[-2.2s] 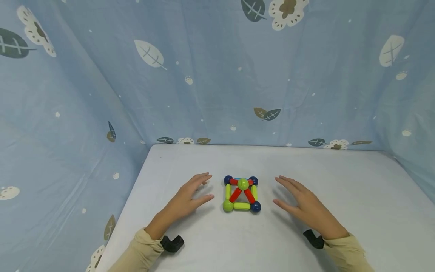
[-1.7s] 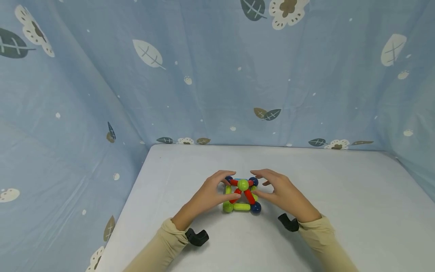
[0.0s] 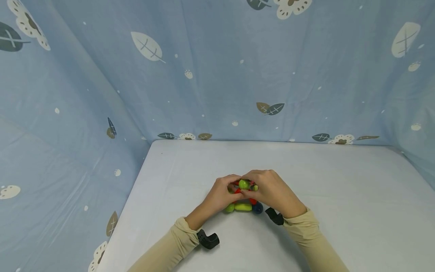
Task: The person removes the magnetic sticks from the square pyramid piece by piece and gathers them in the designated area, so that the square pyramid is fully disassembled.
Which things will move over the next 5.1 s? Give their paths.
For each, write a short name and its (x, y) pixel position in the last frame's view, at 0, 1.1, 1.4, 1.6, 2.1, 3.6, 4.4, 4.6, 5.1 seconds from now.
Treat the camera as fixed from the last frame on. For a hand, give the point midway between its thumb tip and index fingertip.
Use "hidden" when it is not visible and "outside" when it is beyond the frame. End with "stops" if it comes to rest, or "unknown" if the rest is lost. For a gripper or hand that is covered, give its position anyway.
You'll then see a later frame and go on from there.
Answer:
green magnetic ball: (244, 184) (244, 183) (244, 183) (244, 183) (243, 183) (243, 183) (264, 168) (270, 166) (271, 163)
left hand: (247, 190) (247, 188) (246, 189) (245, 187) (244, 185) (245, 186) (248, 184) (245, 180) (232, 178)
right hand: (240, 189) (240, 187) (239, 187) (240, 187) (239, 187) (238, 187) (261, 170) (267, 166) (270, 163)

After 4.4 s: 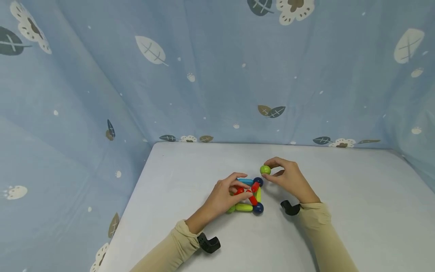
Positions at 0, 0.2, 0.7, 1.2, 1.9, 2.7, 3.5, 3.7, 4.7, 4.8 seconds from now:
red magnetic stick: (237, 184) (237, 184) (237, 184) (238, 186) (241, 188) (234, 179) (232, 175) (219, 175) (206, 178) (206, 178)
left hand: (249, 187) (247, 182) (233, 181) (238, 188) (240, 190) (235, 183) (228, 179) (216, 179) (202, 179) (202, 179)
right hand: (262, 172) (268, 169) (271, 166) (270, 166) (257, 188) (256, 192) stops

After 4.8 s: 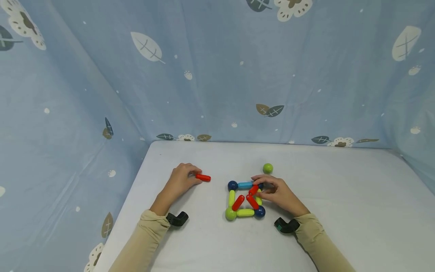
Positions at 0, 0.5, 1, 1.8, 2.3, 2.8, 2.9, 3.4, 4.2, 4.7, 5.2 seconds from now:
red magnetic stick: (254, 190) (254, 190) (251, 187) (250, 186) (238, 175) (229, 175) (223, 176) (197, 180) (195, 184) stops
left hand: (200, 179) (230, 190) (251, 190) (247, 187) (234, 178) (226, 178) (220, 179) (194, 183) (190, 187) stops

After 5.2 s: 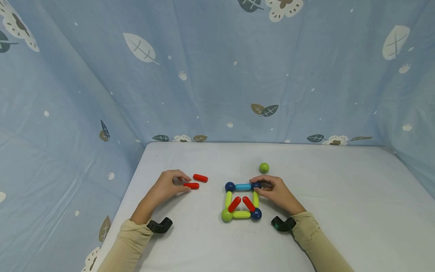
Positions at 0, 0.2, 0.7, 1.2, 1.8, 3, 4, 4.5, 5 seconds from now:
red magnetic stick: (235, 204) (235, 204) (235, 204) (234, 204) (233, 206) (216, 193) (196, 197) stops
left hand: (188, 188) (195, 188) (229, 207) (233, 211) (233, 211) (212, 199) (190, 200) (191, 199) (223, 198)

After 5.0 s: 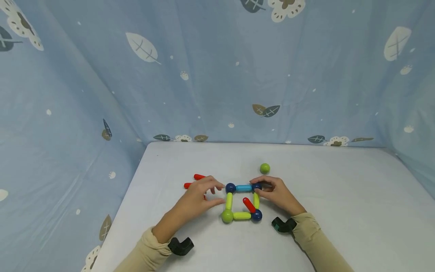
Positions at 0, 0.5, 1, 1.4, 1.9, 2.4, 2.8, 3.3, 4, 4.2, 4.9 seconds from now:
red magnetic stick: (249, 206) (250, 206) (248, 207) (248, 209) (248, 209) (248, 208) (246, 202) (245, 201) (225, 187) (205, 182) (179, 178)
left hand: (224, 198) (254, 214) (255, 216) (255, 217) (255, 217) (255, 216) (253, 209) (251, 207) (229, 192) (209, 186) (180, 182)

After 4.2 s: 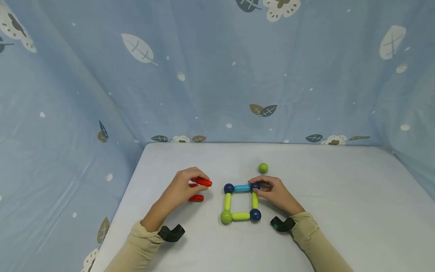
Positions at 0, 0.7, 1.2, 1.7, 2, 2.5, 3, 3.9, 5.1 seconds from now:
red magnetic stick: (203, 182) (177, 179) stops
lime green magnetic stick: (228, 201) (228, 201) (228, 201) (228, 201) (228, 201) (225, 202) (235, 206) (239, 199) (234, 200)
square magnetic stick-and-ball frame: (241, 202) (241, 202) (242, 202) (242, 202) (242, 202) (238, 206) (245, 220) (246, 218) (252, 221)
left hand: (207, 187) (178, 183) (177, 183) (176, 182) (179, 179) (220, 207) (234, 211) (239, 204) (236, 204)
right hand: (250, 189) (250, 189) (250, 189) (250, 189) (250, 189) (250, 192) (249, 195) (250, 203) (243, 204)

